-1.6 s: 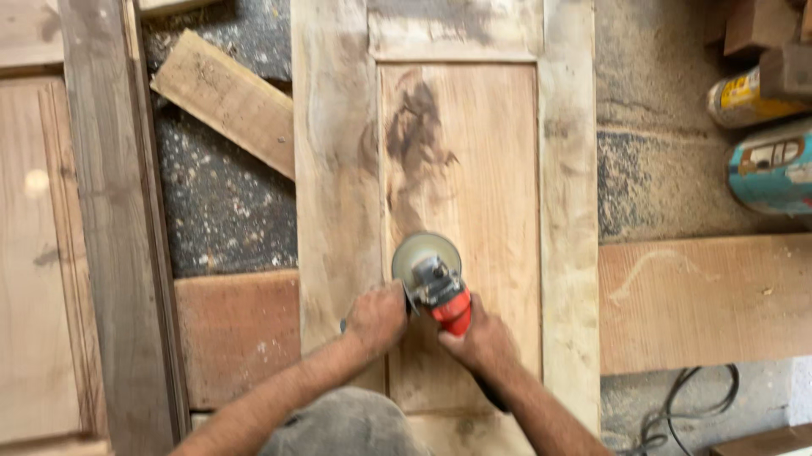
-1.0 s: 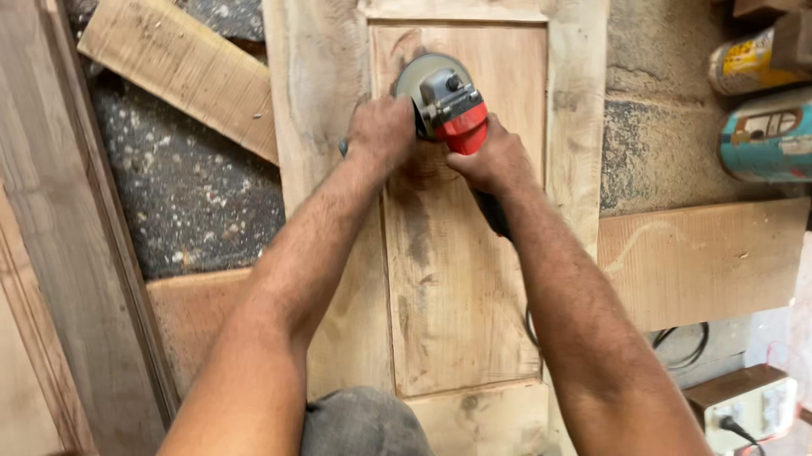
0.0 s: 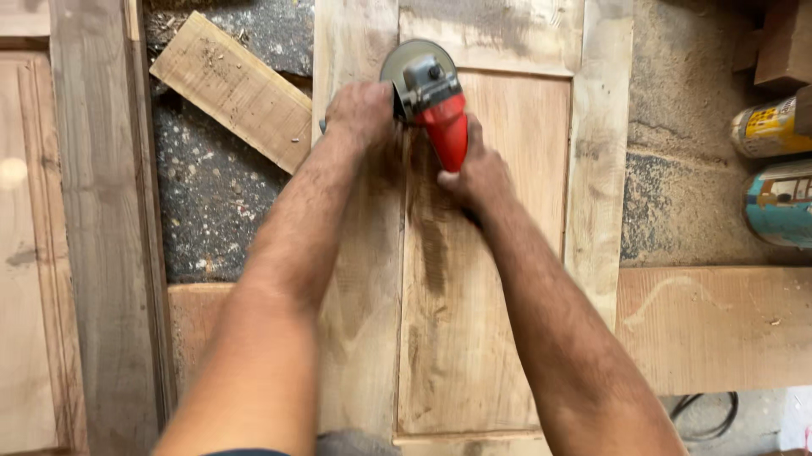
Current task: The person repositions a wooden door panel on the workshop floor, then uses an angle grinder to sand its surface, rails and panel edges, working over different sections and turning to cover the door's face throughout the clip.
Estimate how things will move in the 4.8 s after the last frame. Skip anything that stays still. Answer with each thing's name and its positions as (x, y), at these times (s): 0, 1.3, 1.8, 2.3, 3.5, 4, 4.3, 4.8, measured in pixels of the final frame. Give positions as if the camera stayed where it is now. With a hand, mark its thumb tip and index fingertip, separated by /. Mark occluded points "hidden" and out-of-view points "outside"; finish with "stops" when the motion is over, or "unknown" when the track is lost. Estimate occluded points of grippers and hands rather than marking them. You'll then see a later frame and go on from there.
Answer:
red angle grinder with sanding disc: (435, 104) (488, 252) (447, 285) (363, 293) (389, 322) (397, 118) (351, 157) (408, 216)
left hand: (396, 113)/(394, 107) (444, 250)/(443, 243) unknown
right hand: (449, 176)/(475, 116) (488, 316)/(523, 267) (440, 327)/(471, 292) (398, 367)/(396, 312) (427, 376)/(419, 329) (411, 193)/(430, 136) (381, 223)/(399, 172) (423, 289)/(430, 232)

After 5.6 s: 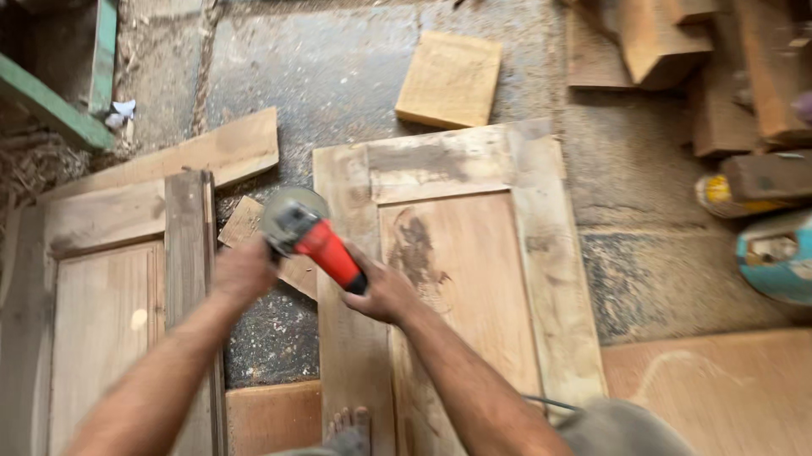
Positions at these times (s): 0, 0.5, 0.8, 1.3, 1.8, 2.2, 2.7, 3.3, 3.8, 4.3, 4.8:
red angle grinder with sanding disc: (311, 237) (396, 232) (393, 167) (382, 260) (362, 160) (409, 244) (393, 186) (394, 264) (359, 151) (374, 233) (474, 179)
left hand: (276, 252)/(263, 253) (360, 242)/(361, 242) (356, 175)/(357, 174) (343, 276)/(345, 268) (333, 176)/(337, 176) (371, 265)/(373, 263) (357, 197)/(359, 195) (348, 266)/(352, 262) (327, 162)/(328, 162) (332, 234)/(336, 234) (439, 176)/(440, 179)
right hand: (347, 301)/(349, 241) (420, 287)/(420, 237) (407, 216)/(411, 165) (412, 307)/(408, 256) (384, 208)/(388, 157) (435, 294)/(436, 243) (414, 243)/(420, 189) (417, 315)/(421, 261) (384, 204)/(386, 148) (393, 288)/(400, 234) (482, 238)/(507, 205)

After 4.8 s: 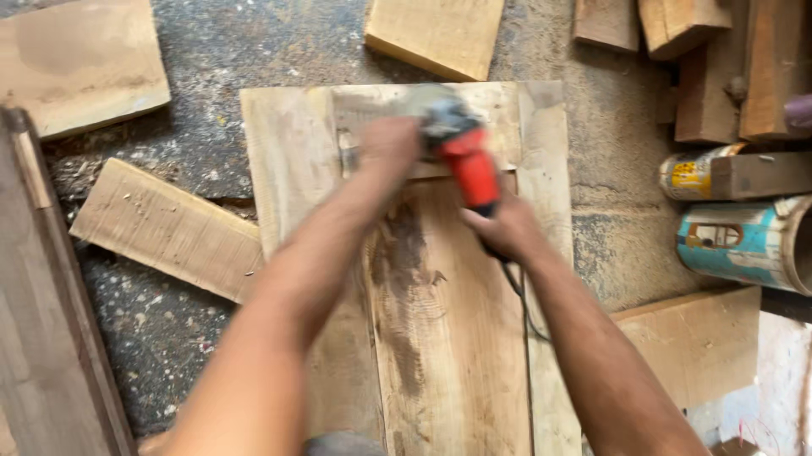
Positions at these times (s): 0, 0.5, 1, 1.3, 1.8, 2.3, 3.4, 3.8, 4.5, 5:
red angle grinder with sanding disc: (459, 142) (393, 110) (509, 114) (550, 189) (564, 334) (556, 379) (534, 376) (543, 190) (512, 197) (453, 310)
left hand: (416, 133)/(414, 136) (340, 113)/(336, 119) (457, 107)/(458, 104) (504, 178)/(501, 179) (522, 326)/(517, 323) (513, 377)/(511, 357) (487, 364)/(485, 357) (499, 191)/(492, 184) (463, 197)/(461, 192) (410, 338)/(402, 329)
right hand: (466, 215)/(491, 174) (398, 183)/(425, 153) (503, 184)/(541, 120) (550, 256)/(582, 203) (562, 398)/(593, 351) (549, 437)/(580, 400) (534, 430)/(561, 385) (551, 254)/(580, 195) (524, 261)/(549, 201) (499, 354)/(481, 293)

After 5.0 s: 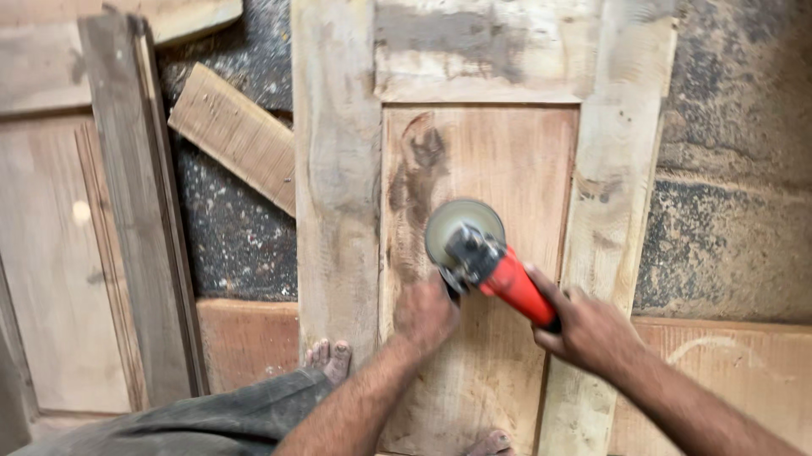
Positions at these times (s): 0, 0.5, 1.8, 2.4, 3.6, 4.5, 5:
red angle grinder with sanding disc: (491, 269) (514, 142) (504, 326) (501, 124) (456, 237) (478, 125) (482, 326)
left hand: (440, 287)/(435, 276) (463, 182)/(462, 178) (478, 361)/(468, 346) (445, 169)/(446, 158) (403, 266)/(406, 252) (426, 150)/(428, 134) (426, 338)/(425, 324)
right hand: (532, 327)/(525, 256) (554, 219)/(563, 141) (564, 363)/(529, 296) (550, 202)/(553, 127) (495, 306)/(486, 245) (508, 205)/(514, 126) (506, 393)/(508, 328)

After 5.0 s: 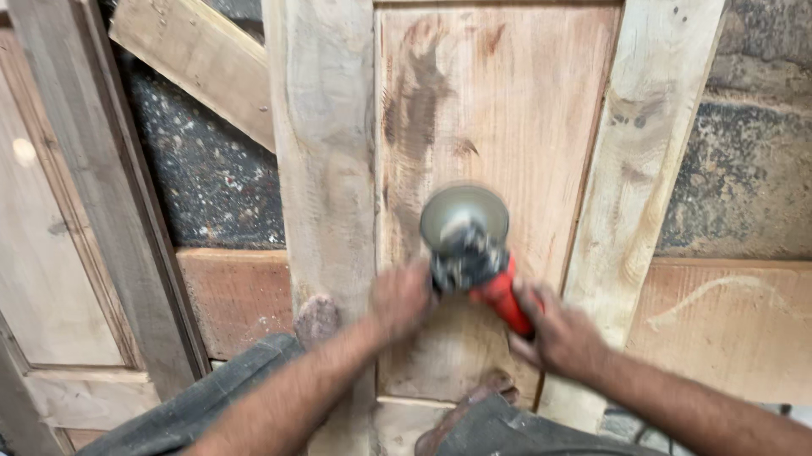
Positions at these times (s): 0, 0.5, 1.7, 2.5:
red angle grinder with sanding disc: (485, 269) (523, 40) (505, 106) (668, 74)
left hand: (426, 282)/(424, 268) (463, 67)/(455, 44) (447, 138)/(439, 128) (586, 94)/(578, 71)
right hand: (508, 335)/(513, 270) (538, 142)/(567, 36) (535, 196)/(547, 109) (656, 151)/(722, 82)

